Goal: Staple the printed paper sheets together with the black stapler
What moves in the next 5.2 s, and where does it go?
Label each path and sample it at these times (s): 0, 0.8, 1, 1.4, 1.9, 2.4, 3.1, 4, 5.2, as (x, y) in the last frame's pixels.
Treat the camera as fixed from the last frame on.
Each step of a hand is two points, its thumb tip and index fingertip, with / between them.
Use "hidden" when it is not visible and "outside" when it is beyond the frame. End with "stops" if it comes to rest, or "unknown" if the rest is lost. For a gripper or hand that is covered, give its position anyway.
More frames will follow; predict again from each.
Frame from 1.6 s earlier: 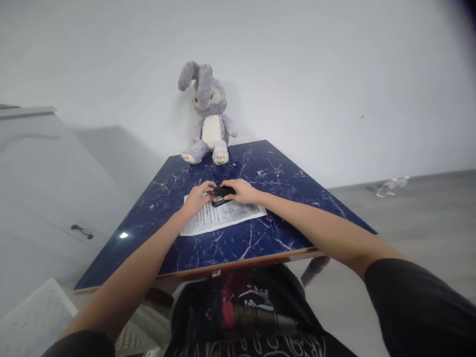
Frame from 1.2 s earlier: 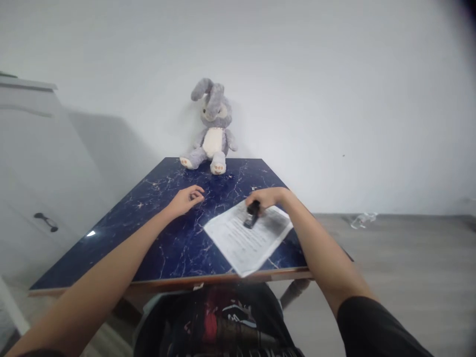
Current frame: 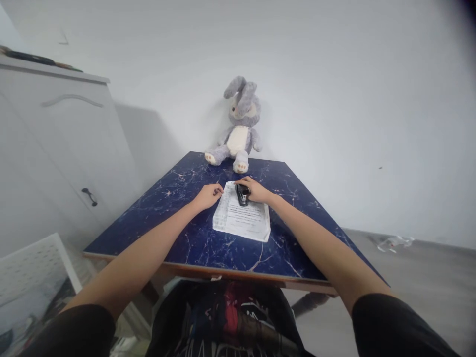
black stapler: (242, 194) (246, 204) (267, 192) (279, 195) (281, 202) (281, 200) (278, 204) (280, 204) (272, 203)
printed paper sheets: (242, 212) (236, 218) (238, 216) (233, 217) (233, 214) (233, 216) (234, 217) (236, 214) (239, 215)
left hand: (220, 194)/(223, 194) (231, 201)/(238, 196) (229, 204)/(233, 196) (227, 200)/(230, 195) (224, 196)/(226, 196) (225, 197)/(227, 195) (225, 196)/(228, 195) (260, 225)/(272, 217) (230, 191)/(233, 186)
right hand: (247, 196)/(235, 186) (246, 211)/(246, 202) (267, 197)/(268, 192) (281, 199)/(280, 193) (284, 208)/(277, 202) (283, 205)/(278, 201) (275, 207)/(270, 203) (276, 207)/(273, 203) (263, 200)/(265, 205)

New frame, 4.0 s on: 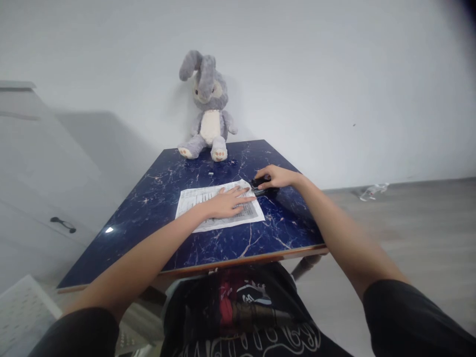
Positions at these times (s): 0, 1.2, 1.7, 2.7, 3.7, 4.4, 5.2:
black stapler: (262, 184) (254, 185) (254, 185) (257, 185) (255, 188) (259, 184) (240, 186)
left hand: (245, 210)/(257, 199) (211, 183)/(215, 176) (188, 179)/(186, 182) (246, 208)/(254, 199) (250, 210)/(255, 200) (246, 210)/(253, 200) (219, 178)/(223, 182)
right hand: (259, 189)/(255, 185) (244, 184)/(248, 189) (245, 184)/(249, 189) (249, 181)/(253, 188) (248, 183)/(251, 189) (246, 186)/(249, 181) (237, 188)/(240, 187)

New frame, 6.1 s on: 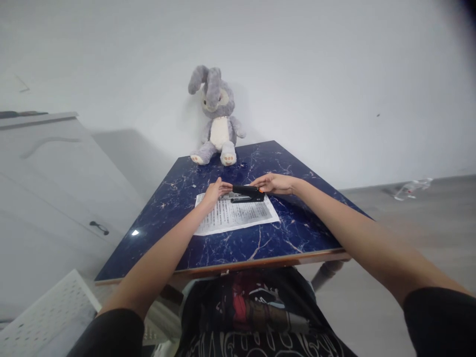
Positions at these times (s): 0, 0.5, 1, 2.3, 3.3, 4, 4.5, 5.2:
black stapler: (247, 193) (244, 186) (244, 179) (246, 196) stops
right hand: (260, 192)/(250, 188) (255, 186)/(242, 182) (254, 181)/(244, 177) (241, 189)/(247, 176) (244, 186)/(246, 173) (244, 186)/(245, 177) (245, 184)/(244, 184) (246, 185)/(245, 187)

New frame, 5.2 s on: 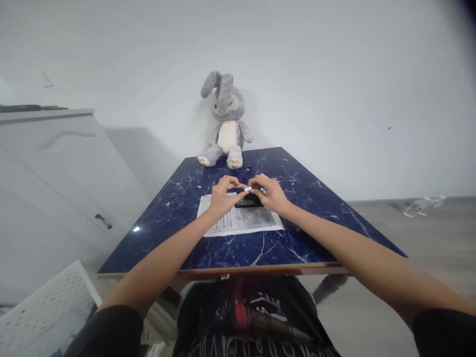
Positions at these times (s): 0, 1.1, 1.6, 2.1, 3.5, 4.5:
small strip of staples: (248, 188) hidden (214, 182) (226, 183) hidden hidden
left hand: (248, 192)/(238, 186) (204, 192)/(208, 189) (215, 179)/(216, 175) (231, 186)/(228, 180) (235, 203)/(236, 197) (227, 206)/(231, 202)
right hand: (252, 190)/(252, 192) (282, 182)/(280, 181) (282, 179)/(278, 178) (280, 180)/(277, 179) (278, 183)/(275, 182) (278, 183)/(275, 183)

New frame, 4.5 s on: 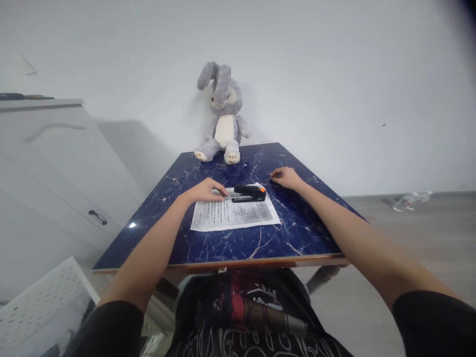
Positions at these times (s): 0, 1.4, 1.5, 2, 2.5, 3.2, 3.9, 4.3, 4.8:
black stapler: (249, 193) (252, 195) (255, 196) (302, 182) (253, 179) (248, 197) (251, 195) (269, 171) (270, 179)
printed paper sheets: (235, 208) (240, 210) (244, 211) (306, 205) (266, 195) (245, 222) (241, 211) (239, 207) (233, 201)
left hand: (224, 201)/(228, 197) (229, 188)/(228, 187) (227, 187)/(226, 186) (220, 188)/(224, 187) (214, 178)/(216, 176) (206, 182)/(214, 181) (230, 196)/(233, 189) (227, 194)/(229, 191) (222, 185)/(224, 184)
right hand: (275, 179)/(271, 178) (258, 202)/(250, 195) (261, 202)/(253, 196) (308, 184)/(302, 184) (255, 177)/(250, 178) (256, 200)/(249, 197) (251, 201)/(251, 196) (264, 170)/(266, 168) (270, 183)/(267, 178)

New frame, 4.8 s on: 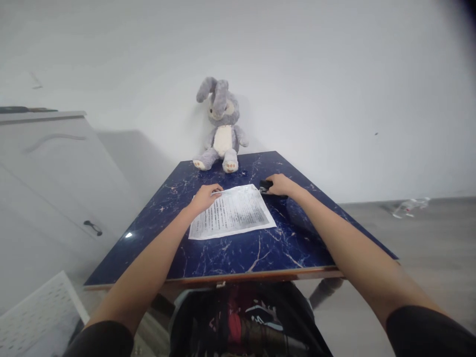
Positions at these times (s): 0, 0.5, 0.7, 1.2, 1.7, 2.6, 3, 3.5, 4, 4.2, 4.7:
black stapler: (269, 187) (265, 191) (262, 191) (260, 192) stops
right hand: (269, 192)/(265, 187) (267, 196)/(262, 193) (264, 199)/(259, 195) (258, 199)/(256, 193) (261, 197)/(250, 192) stops

